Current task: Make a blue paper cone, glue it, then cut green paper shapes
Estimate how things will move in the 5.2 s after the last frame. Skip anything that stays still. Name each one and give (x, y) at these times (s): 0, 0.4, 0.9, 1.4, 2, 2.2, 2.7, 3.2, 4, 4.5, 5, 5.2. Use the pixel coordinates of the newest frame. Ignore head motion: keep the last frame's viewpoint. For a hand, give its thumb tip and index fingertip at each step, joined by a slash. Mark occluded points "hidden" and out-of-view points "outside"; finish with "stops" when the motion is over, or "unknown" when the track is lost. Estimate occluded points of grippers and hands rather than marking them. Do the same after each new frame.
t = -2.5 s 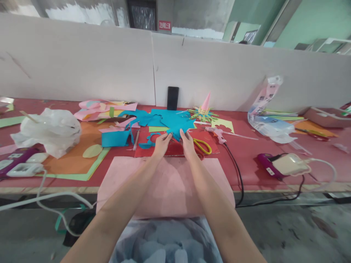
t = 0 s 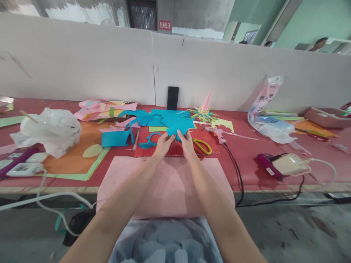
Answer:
right hand: (179, 132)/(182, 124) (179, 133)/(181, 125) (177, 133)/(179, 125) (179, 132)/(180, 126) (181, 131)/(180, 129) (182, 131)/(182, 127) (185, 130)/(185, 127) (182, 131)/(181, 128) (180, 131)/(179, 129) (180, 131)/(178, 130) (181, 131)/(178, 130) (182, 131)/(183, 127)

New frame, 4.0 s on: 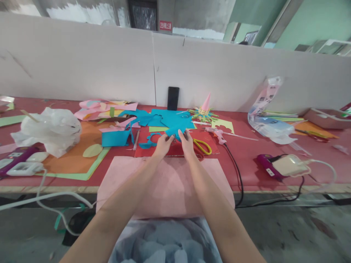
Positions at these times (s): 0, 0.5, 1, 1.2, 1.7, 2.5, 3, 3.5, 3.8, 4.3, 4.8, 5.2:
right hand: (180, 131)/(179, 130) (180, 131)/(179, 130) (181, 131)/(179, 130) (183, 131)/(183, 128) (184, 131)/(183, 126) (184, 131)/(186, 125) (179, 132)/(182, 125) (180, 131)/(181, 125) (180, 131)/(181, 125) (180, 131)/(181, 125) (179, 132)/(180, 126) (177, 133)/(178, 127)

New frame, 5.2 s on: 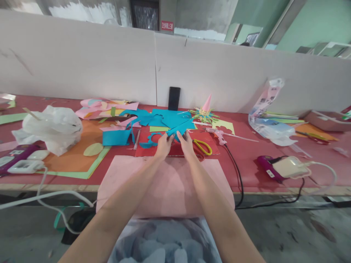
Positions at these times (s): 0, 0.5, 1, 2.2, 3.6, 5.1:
right hand: (178, 133)/(179, 127) (181, 131)/(180, 127) (182, 132)/(182, 127) (184, 131)/(184, 128) (183, 131)/(186, 125) (178, 133)/(181, 125)

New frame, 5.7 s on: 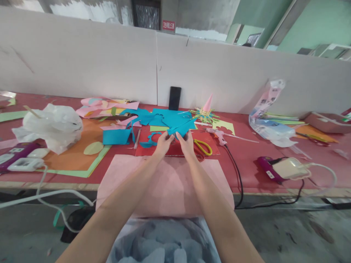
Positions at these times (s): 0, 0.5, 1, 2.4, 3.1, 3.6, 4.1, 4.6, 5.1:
right hand: (178, 133)/(183, 125) (179, 133)/(183, 125) (183, 130)/(183, 126) (185, 131)/(191, 125) (180, 132)/(187, 124) (181, 132)/(185, 124) (184, 131)/(187, 125) (183, 131)/(188, 124) (179, 133)/(191, 123)

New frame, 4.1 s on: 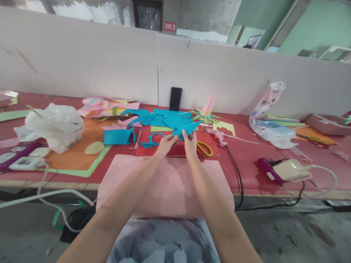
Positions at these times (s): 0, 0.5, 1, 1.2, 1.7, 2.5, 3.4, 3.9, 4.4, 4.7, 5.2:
right hand: (184, 131)/(188, 125) (184, 131)/(189, 125) (180, 133)/(192, 124) (179, 134)/(191, 124) (179, 134)/(190, 123) (180, 133)/(187, 126) (179, 134)/(183, 126) (180, 133)/(180, 128) (183, 131)/(182, 126) (182, 132)/(182, 127) (183, 132)/(188, 125)

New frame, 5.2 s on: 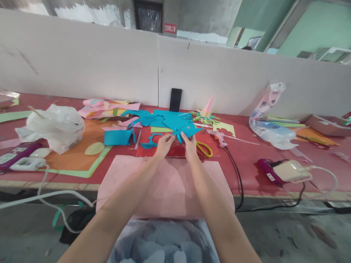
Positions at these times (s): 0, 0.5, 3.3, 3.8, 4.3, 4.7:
blue paper cone: (186, 131) (186, 132) (183, 132) (182, 133) (182, 132) (180, 138)

